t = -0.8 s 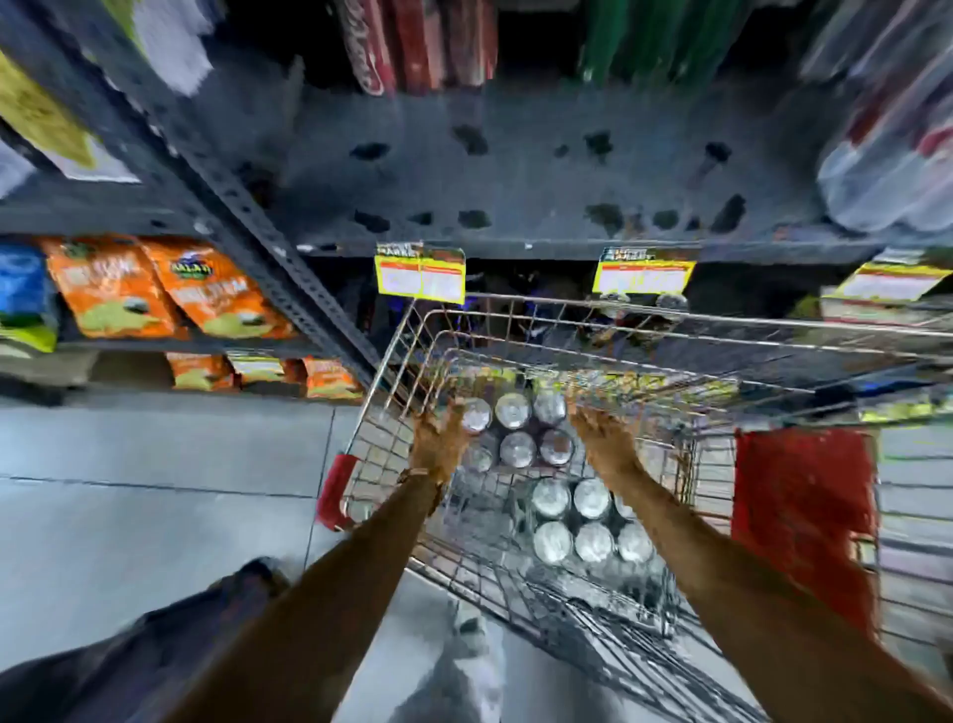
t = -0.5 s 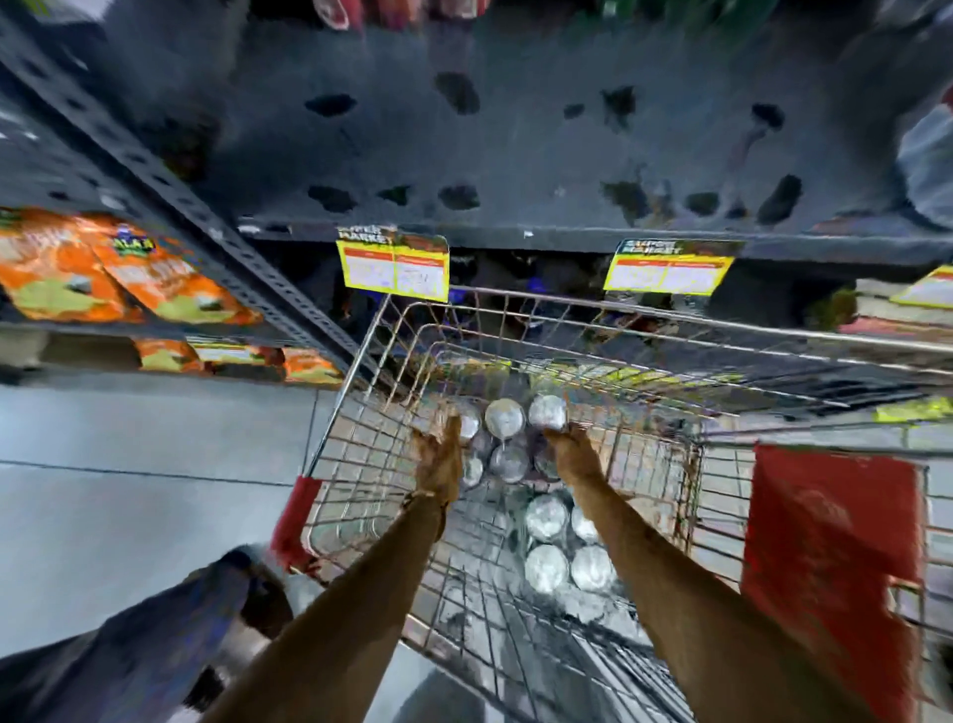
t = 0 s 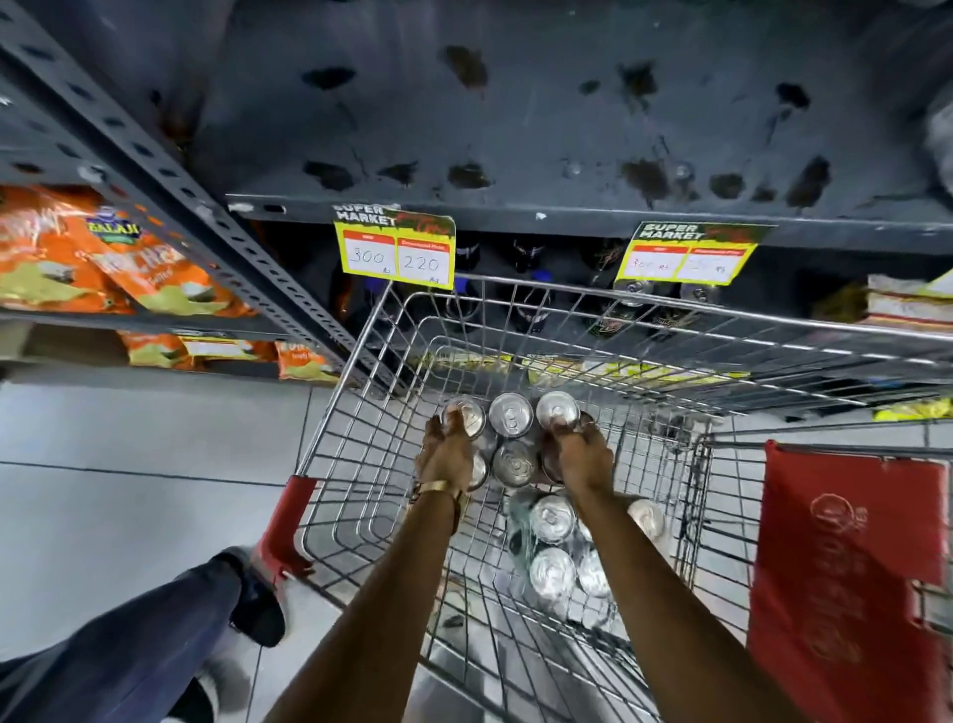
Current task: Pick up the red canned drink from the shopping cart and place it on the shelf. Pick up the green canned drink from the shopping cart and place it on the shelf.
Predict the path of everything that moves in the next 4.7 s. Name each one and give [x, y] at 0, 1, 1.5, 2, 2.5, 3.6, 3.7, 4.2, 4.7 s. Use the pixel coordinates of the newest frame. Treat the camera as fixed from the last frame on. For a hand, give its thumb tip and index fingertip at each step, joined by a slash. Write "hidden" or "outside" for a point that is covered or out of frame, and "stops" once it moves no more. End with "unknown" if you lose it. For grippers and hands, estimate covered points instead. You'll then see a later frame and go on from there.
six-pack of red Coca-Cola cans: [512, 440] [410, 4] [380, 11] outside stops
six-pack of green cans: [587, 549] [587, 549] [587, 549] [587, 549] [608, 560] [821, 440] [940, 375] outside outside
left hand: [456, 400]/[444, 413] outside/[213, 28] outside [408, 223]/[314, 166] [556, 519]/[538, 561] [666, 316]/[611, 389] [725, 230]/[636, 321] outside outside
right hand: [559, 420]/[563, 425] outside outside [529, 168]/[571, 121] [651, 521]/[667, 528] [851, 395]/[807, 487] [951, 337]/[871, 441] outside outside

